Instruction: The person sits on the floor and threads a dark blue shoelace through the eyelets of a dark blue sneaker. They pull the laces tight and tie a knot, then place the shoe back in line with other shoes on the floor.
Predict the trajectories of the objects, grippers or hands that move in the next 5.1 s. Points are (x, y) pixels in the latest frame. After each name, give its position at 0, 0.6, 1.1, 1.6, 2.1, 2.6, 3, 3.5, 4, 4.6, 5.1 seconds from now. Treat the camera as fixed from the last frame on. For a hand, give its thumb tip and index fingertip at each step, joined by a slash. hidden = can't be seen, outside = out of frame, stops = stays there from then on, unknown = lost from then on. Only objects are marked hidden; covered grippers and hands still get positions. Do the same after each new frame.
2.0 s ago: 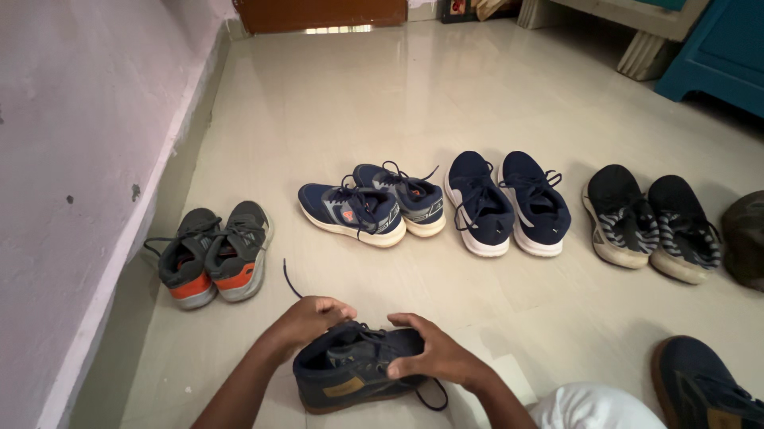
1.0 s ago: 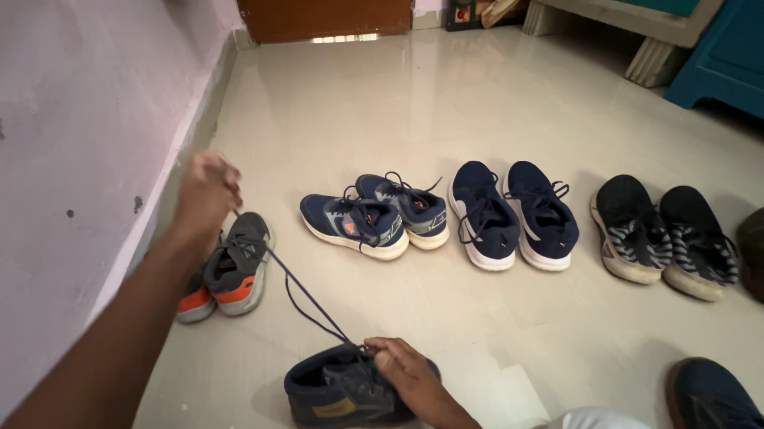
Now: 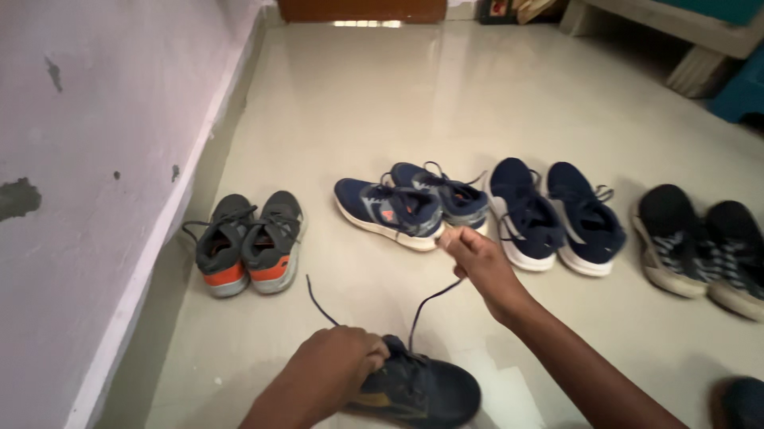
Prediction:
dark blue sneaker with tan patch: (408, 386) (416, 394) (419, 393) (419, 393) (406, 381) (402, 342) (403, 338) (410, 351) (419, 350) (425, 358) (420, 363)
dark blue shoelace: (415, 324) (419, 363) (409, 358) (408, 358) (423, 348) (517, 343) (407, 333) (371, 304) (425, 290) (426, 318) (420, 334)
left hand: (376, 364)/(377, 360) (405, 400)/(401, 377) (394, 393)/(395, 385) (396, 389)/(394, 379) (401, 376)/(401, 363) (396, 340)/(383, 334) (397, 357)/(389, 336) (404, 372)/(402, 350) (409, 363)/(400, 349) (399, 323)/(401, 309) (390, 359)/(390, 337)
right hand: (445, 246)/(443, 252) (428, 382)/(423, 378) (416, 373)/(414, 374) (420, 381)/(414, 380) (420, 402)/(409, 395) (645, 294)/(644, 299) (478, 317)/(476, 311) (347, 308)/(351, 298) (459, 187)/(446, 175) (442, 289)/(440, 291) (421, 332)/(417, 331)

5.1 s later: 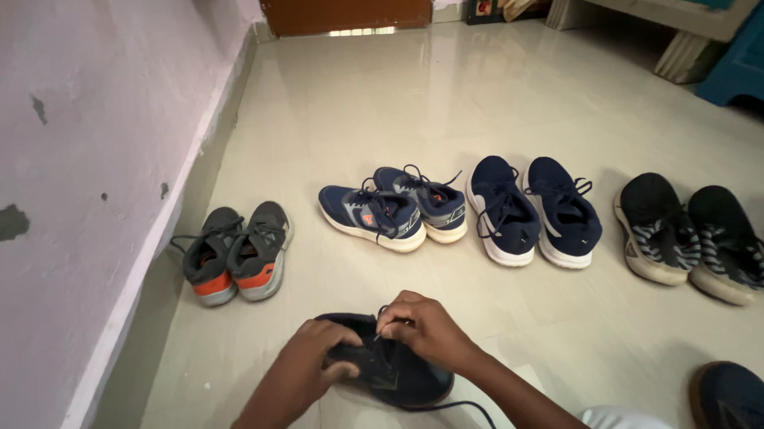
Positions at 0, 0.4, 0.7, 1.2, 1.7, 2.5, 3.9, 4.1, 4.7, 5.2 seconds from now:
dark blue shoelace: (382, 336) (374, 362) (376, 359) (372, 361) (371, 347) (377, 353) (371, 337) (372, 347) (370, 350) (373, 329)
left hand: (354, 362)/(353, 340) (347, 371)/(349, 358) (348, 363)/(340, 348) (359, 370)/(350, 371) (296, 366)/(297, 367) (309, 357)/(309, 350) (340, 359)/(335, 358) (300, 360)/(298, 362) (307, 350)/(315, 335) (326, 361)/(334, 339)
right hand: (384, 334)/(381, 334) (367, 360)/(362, 354) (369, 362)/(362, 353) (367, 366)/(361, 355) (397, 419)/(428, 315) (401, 389)/(412, 329) (396, 411)/(399, 343) (399, 410)/(404, 347) (391, 359)/(388, 328) (404, 285)/(399, 287)

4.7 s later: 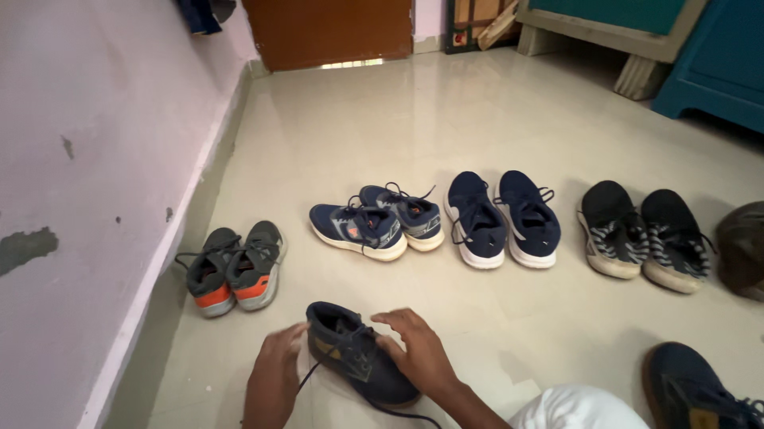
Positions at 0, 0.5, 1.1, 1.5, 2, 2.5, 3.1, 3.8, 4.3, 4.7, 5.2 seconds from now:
dark blue sneaker with tan patch: (361, 356) (362, 347) (366, 357) (370, 350) (370, 346) (364, 337) (360, 337) (364, 341) (357, 339) (356, 339) (351, 336)
dark blue shoelace: (356, 340) (359, 322) (388, 313) (376, 322) (367, 325) (358, 316) (354, 319) (369, 303) (367, 317) (361, 311) (354, 312)
left hand: (300, 343)/(307, 331) (317, 353)/(324, 333) (325, 348)/(325, 331) (348, 354)/(337, 355) (289, 359)/(285, 367) (271, 331)/(277, 331) (311, 280)/(317, 283) (353, 302)/(336, 294) (350, 306)/(341, 297) (341, 306)/(342, 294) (342, 305)/(336, 295)
right hand: (374, 347)/(371, 320) (386, 283)/(381, 285) (428, 243)/(426, 254) (411, 303)/(385, 282) (392, 304)/(388, 308) (398, 304)/(394, 307) (369, 303)/(374, 292) (363, 308)/(367, 299) (363, 304)/(359, 304) (353, 314)/(359, 302) (355, 309)/(355, 299)

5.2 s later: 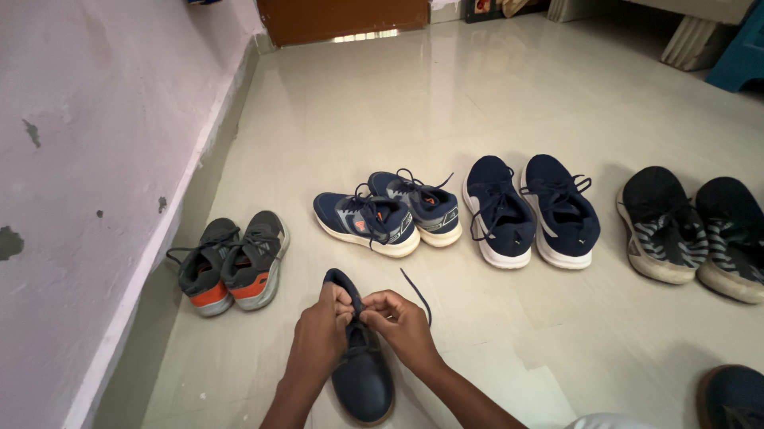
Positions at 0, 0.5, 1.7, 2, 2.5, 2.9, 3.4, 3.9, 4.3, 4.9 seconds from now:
dark blue sneaker with tan patch: (358, 348) (358, 345) (373, 356) (373, 359) (372, 368) (370, 377) (368, 379) (371, 373) (373, 375) (379, 356)
dark blue shoelace: (362, 322) (359, 320) (398, 299) (397, 316) (404, 314) (369, 343) (356, 348) (369, 349) (368, 334) (351, 332)
left hand: (348, 314)/(342, 303) (337, 310)/(334, 299) (371, 339)/(363, 319) (342, 330)/(348, 327) (345, 363)/(349, 335) (340, 362)/(337, 347) (330, 359)/(330, 349) (330, 350)/(317, 338) (339, 357)/(338, 357) (183, 330)/(180, 331)
right hand: (363, 318)/(363, 306) (358, 319)/(360, 304) (444, 196)/(445, 187) (422, 283)/(431, 276) (471, 214)/(462, 208) (362, 324)/(359, 321) (348, 341)/(344, 339) (354, 349)/(347, 344) (360, 346)/(350, 322) (385, 414)/(440, 342)

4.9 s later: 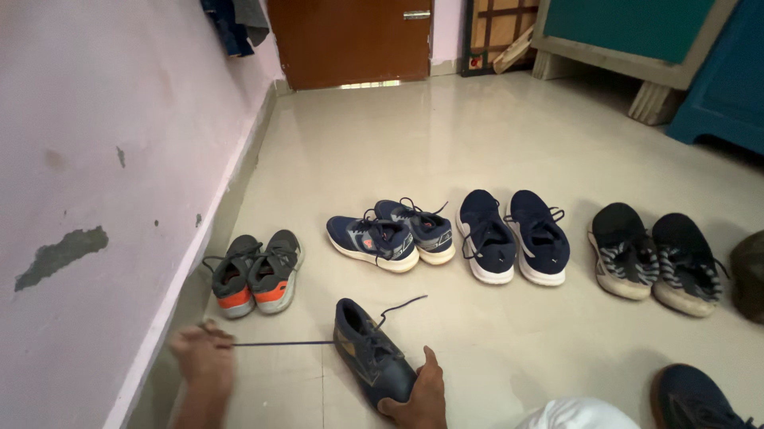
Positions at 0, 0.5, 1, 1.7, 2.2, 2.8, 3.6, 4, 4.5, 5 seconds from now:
dark blue sneaker with tan patch: (376, 356) (371, 362) (377, 341) (360, 351) (364, 344) (364, 348) (369, 348) (370, 347) (369, 351) (358, 337)
dark blue shoelace: (352, 337) (369, 334) (382, 324) (371, 326) (366, 331) (353, 345) (360, 346) (365, 345) (375, 345) (345, 300)
left hand: (207, 327)/(204, 328) (332, 332)/(355, 311) (363, 337)/(364, 328) (320, 288)/(299, 310) (372, 353)/(341, 340) (367, 362)/(345, 353) (370, 367)/(356, 357) (368, 349)/(358, 342) (343, 350)/(362, 354) (363, 311)/(370, 330)
right hand: (380, 407)/(429, 347) (413, 374)/(410, 332) (402, 341)/(401, 344) (412, 269)/(414, 275) (390, 311)/(396, 300) (371, 334)/(374, 333) (378, 357)/(391, 345) (395, 336)/(390, 338) (413, 336)/(409, 336) (348, 287)/(337, 290)

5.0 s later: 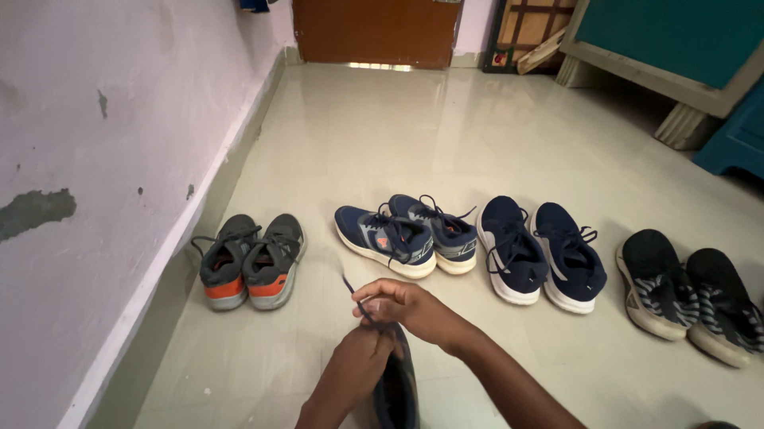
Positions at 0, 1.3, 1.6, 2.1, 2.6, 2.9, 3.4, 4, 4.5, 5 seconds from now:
dark blue sneaker with tan patch: (394, 375) (390, 377) (391, 372) (384, 376) (384, 376) (384, 376) (384, 376) (384, 376) (388, 387) (388, 402)
dark blue shoelace: (370, 318) (380, 333) (389, 331) (379, 342) (385, 343) (391, 342) (393, 337) (385, 334) (390, 344) (390, 357)
left hand: (390, 332)/(394, 354) (378, 333)/(378, 345) (351, 321)/(371, 327) (314, 351)/(308, 359) (352, 339)/(351, 352) (358, 315)/(374, 331) (390, 330)/(387, 331) (383, 323)/(382, 322) (378, 353)/(382, 347) (371, 371)/(369, 364)
right hand: (376, 304)/(362, 304) (396, 343)/(395, 342) (442, 300)/(453, 317) (443, 328)/(454, 317) (418, 333)/(419, 346) (430, 315)/(422, 327) (400, 328)/(399, 314) (395, 332)/(387, 330) (393, 340)/(392, 346) (416, 335)/(414, 346)

